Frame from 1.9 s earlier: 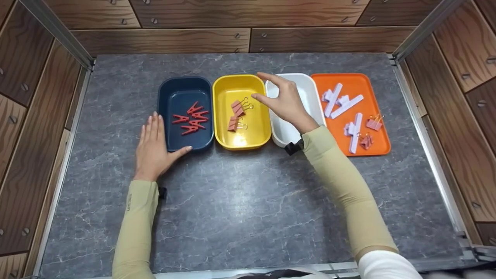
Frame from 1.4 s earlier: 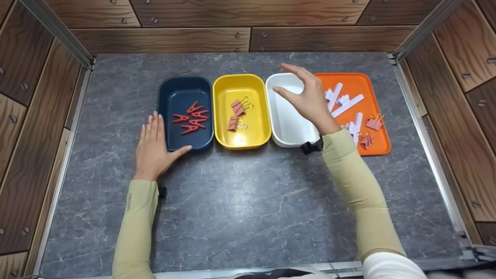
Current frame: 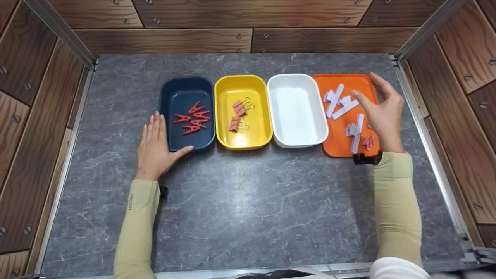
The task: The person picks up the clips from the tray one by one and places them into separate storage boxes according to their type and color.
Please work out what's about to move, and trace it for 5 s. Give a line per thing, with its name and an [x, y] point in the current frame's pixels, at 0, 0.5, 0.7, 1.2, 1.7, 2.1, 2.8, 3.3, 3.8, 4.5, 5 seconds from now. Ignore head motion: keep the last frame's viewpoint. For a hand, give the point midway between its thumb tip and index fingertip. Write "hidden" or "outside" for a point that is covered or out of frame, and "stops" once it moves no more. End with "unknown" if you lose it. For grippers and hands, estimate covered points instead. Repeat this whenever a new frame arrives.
pink binder clip: [367, 143] [367, 143] [367, 143] [367, 143] [367, 143] [367, 143] [367, 143] [369, 142] [371, 141] [370, 133] [366, 125]
right hand: [365, 88] [381, 93] [385, 95] [390, 102] [391, 112] [386, 119] [374, 136] [371, 143] [370, 143] [372, 136] [369, 130]

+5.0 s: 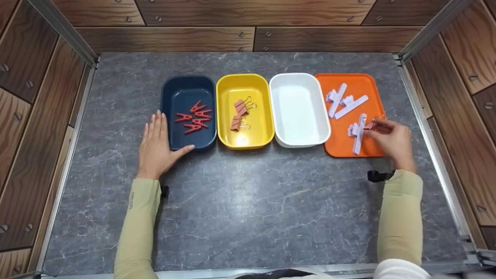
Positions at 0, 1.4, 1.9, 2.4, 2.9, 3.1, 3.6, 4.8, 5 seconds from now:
pink binder clip: [369, 126] [358, 117] [351, 115] [341, 112] [326, 111] [319, 112] [302, 114] [267, 116] [262, 115]
right hand: [372, 130] [361, 120] [355, 118] [346, 116] [331, 115] [324, 115] [307, 117] [272, 119] [268, 119]

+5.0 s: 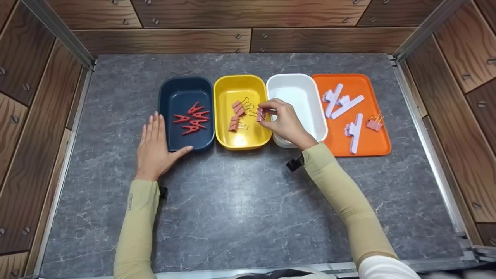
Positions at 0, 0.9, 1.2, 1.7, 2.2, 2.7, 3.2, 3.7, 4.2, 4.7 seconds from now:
right hand: [266, 119] [265, 112] [271, 108] [282, 105] [299, 103] [321, 99] [339, 97] [353, 96] [367, 99] [381, 103]

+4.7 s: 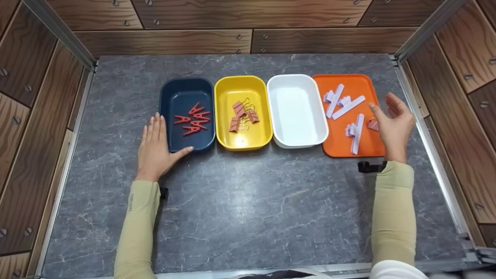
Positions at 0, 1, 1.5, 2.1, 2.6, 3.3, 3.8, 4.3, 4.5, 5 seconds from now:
pink binder clip: [374, 125] [374, 125] [374, 125] [374, 125] [373, 124] [373, 124] [373, 124] [375, 123] [377, 122] [374, 110]
right hand: [382, 103] [390, 119] [388, 120] [382, 121] [378, 121] [375, 122] [375, 122] [377, 123] [377, 121] [376, 111]

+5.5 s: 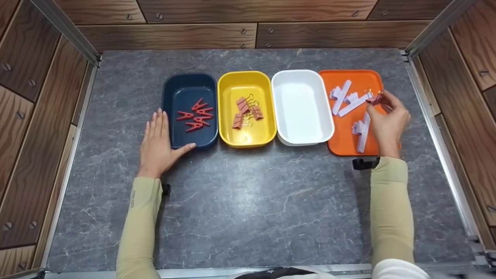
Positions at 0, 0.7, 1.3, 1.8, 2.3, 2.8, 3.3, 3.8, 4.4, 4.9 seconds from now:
pink binder clip: [375, 99] [363, 94] [341, 92] [326, 91] [307, 98] [292, 104] [280, 111] [275, 115] [259, 121] [254, 129]
right hand: [378, 101] [368, 98] [348, 97] [331, 96] [313, 102] [299, 108] [286, 113] [280, 120] [264, 125] [260, 120]

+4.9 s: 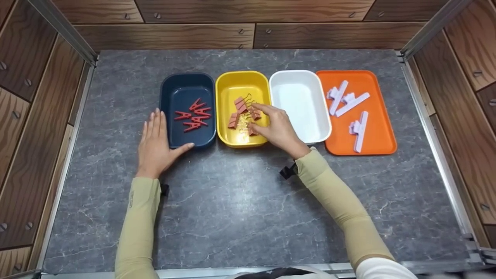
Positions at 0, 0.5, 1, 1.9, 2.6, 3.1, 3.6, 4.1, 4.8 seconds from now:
right hand: [258, 120] [268, 112] [286, 104] [318, 99] [344, 99] [357, 103] [362, 111] [364, 123] [357, 131]

